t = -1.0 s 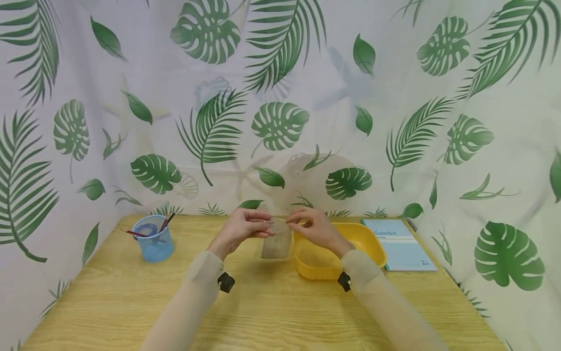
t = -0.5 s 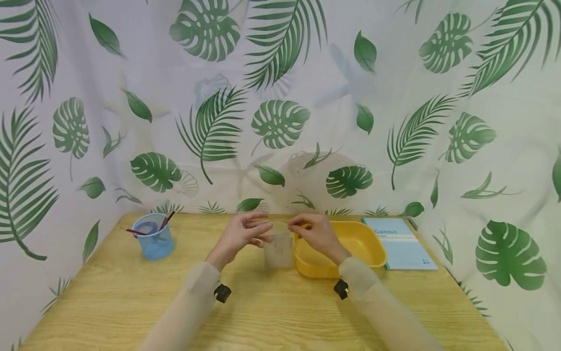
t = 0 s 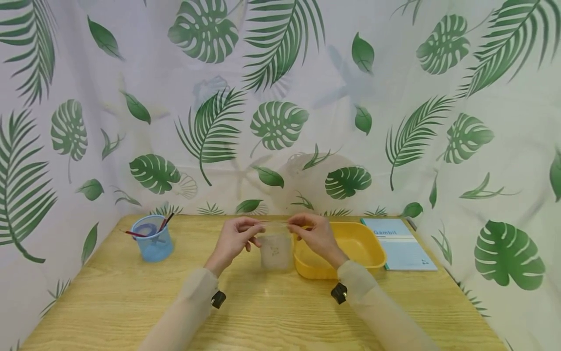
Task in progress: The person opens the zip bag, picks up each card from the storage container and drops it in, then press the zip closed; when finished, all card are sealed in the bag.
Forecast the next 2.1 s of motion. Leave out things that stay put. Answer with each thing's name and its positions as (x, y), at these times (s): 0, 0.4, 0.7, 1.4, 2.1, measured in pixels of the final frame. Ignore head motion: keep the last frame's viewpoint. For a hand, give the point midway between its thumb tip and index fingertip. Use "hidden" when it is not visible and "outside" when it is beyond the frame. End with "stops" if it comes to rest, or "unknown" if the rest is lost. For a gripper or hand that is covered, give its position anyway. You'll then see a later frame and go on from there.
clear zip bag with cards: (276, 249) (275, 248) (272, 250) (270, 257) (265, 258)
left hand: (274, 221) (274, 224) (276, 224) (282, 230) (269, 233)
right hand: (297, 220) (296, 218) (292, 221) (284, 227) (285, 220)

